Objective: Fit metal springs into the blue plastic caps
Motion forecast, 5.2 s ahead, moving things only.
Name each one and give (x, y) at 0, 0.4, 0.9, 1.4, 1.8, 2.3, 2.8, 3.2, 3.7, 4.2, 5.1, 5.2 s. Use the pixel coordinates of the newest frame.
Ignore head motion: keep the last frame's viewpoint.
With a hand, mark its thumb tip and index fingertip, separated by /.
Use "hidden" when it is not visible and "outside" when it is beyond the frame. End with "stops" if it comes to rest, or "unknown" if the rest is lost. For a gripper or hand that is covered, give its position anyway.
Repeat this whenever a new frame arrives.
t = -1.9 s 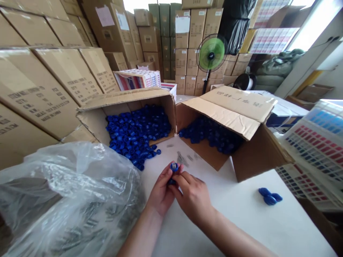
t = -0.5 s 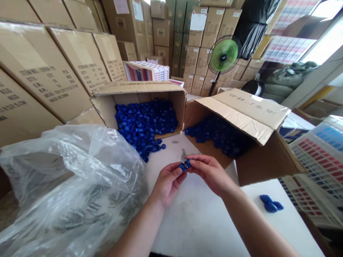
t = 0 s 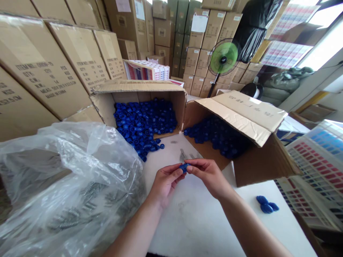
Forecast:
blue plastic cap: (183, 168) (189, 173) hidden hidden hidden (254, 208) stops
blue plastic cap: hidden hidden hidden hidden (199, 155) (182, 169) (180, 165) (184, 166) (183, 168) (177, 164) (173, 161) (174, 162)
small metal spring: hidden hidden hidden hidden hidden hidden hidden (202, 157) (185, 165) (179, 160) (173, 161) (175, 161)
left hand: (183, 170)/(183, 164) (190, 176)/(187, 165) (200, 180)/(196, 177) (196, 180)/(194, 179) (189, 172)/(190, 170) (180, 168)/(180, 166) (178, 167)/(178, 161) (182, 169)/(182, 162) (182, 170)/(182, 161) (175, 166)/(175, 158) (171, 165)/(171, 157) (171, 165)/(171, 158)
right hand: (188, 169)/(183, 162) (192, 180)/(189, 171) (251, 208)/(240, 196) unknown

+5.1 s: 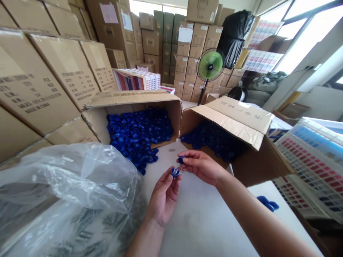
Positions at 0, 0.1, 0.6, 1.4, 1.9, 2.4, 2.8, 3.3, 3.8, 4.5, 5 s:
blue plastic cap: (175, 172) (177, 172) (177, 175) (184, 179) (246, 208) (249, 207) (251, 206) (254, 205) stops
blue plastic cap: (181, 160) (184, 162) (181, 169) (186, 177) hidden hidden hidden hidden hidden hidden hidden
blue plastic cap: hidden hidden hidden hidden hidden hidden (201, 157) hidden hidden (207, 162) hidden
left hand: (173, 176)/(172, 168) (174, 177)/(173, 168) (175, 176)/(174, 170) (183, 180)/(181, 172) (199, 186)/(198, 188) (191, 181)/(190, 183) (190, 182)/(188, 182) (191, 151)/(191, 150) (197, 146)/(195, 143) (185, 163)/(185, 157) (193, 164)/(190, 160)
right hand: (185, 160)/(178, 156) (187, 163)/(181, 158) (185, 167)/(181, 165) (185, 184)/(183, 175) (245, 210)/(238, 205) (217, 153)/(214, 152) (203, 155)/(199, 152) (195, 168)/(199, 167) (196, 165)/(198, 161) (200, 158)/(197, 156) (199, 159)/(196, 160)

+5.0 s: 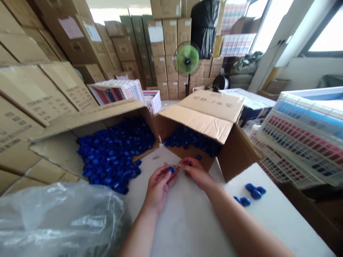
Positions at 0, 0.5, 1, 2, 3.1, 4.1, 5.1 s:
blue plastic cap: hidden hidden hidden hidden hidden (188, 170) (178, 161)
right hand: (179, 163)/(180, 163) (179, 164)/(178, 163) (179, 165)/(179, 164) (177, 167)/(176, 166) (185, 157)/(183, 154) (178, 169)/(172, 164) (182, 163)/(177, 157)

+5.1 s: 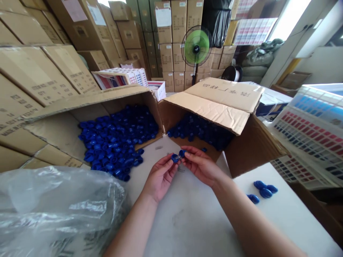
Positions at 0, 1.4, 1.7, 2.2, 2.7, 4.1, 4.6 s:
blue plastic cap: (175, 158) (176, 159) (176, 160) (178, 160) (180, 163) hidden hidden
bunch of assembled blue caps: (265, 189) (265, 189) (265, 189) (265, 189) (265, 189) (252, 184) (263, 185)
left hand: (173, 161)/(173, 154) (175, 163)/(174, 156) (175, 162)/(174, 156) (178, 165)/(176, 157) (180, 166)/(180, 159) (168, 157)/(168, 156) (169, 157)/(167, 156)
right hand: (186, 155)/(181, 149) (186, 154)/(181, 152) (185, 155)/(180, 153) (182, 157)/(182, 160) (181, 160)/(184, 164) (245, 186)/(245, 177) (259, 181)/(260, 180)

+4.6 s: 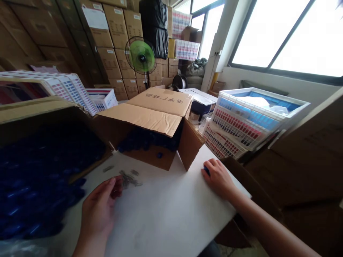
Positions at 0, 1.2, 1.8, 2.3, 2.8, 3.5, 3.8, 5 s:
blue plastic cap: (160, 155) (160, 155) (148, 168) (134, 182) (131, 181) (133, 183) (132, 183) (90, 192)
small metal spring: hidden hidden hidden hidden (138, 173) (131, 179) (123, 182) (84, 192)
left hand: (117, 180)/(116, 179) (109, 182)/(111, 182) (132, 185)/(130, 181) (131, 187)/(130, 180) (130, 185)/(129, 177) (130, 186)/(129, 177) (130, 187)/(129, 177) (79, 205)/(79, 193)
right hand: (204, 169)/(206, 168) (143, 187)/(145, 185) (153, 159)/(154, 158) (131, 177)/(135, 176) (137, 176)/(140, 173) (137, 181)/(130, 178) (135, 184)/(127, 179) unknown

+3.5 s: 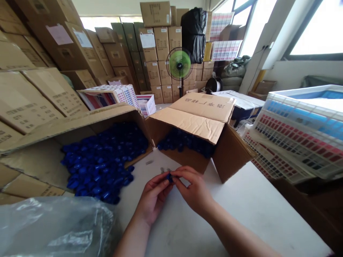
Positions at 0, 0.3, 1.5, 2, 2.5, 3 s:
blue plastic cap: (170, 178) (170, 178) (141, 177) (161, 183) (169, 188) (171, 193)
small metal spring: (171, 175) (164, 175) (139, 176) (159, 184) hidden hidden
blue plastic cap: hidden hidden hidden (162, 175) (171, 184) (173, 191)
left hand: (169, 181)/(168, 172) (168, 181)/(168, 172) (136, 185)/(136, 176) (157, 191)/(156, 181) (167, 196)/(165, 185) (168, 202)/(168, 189)

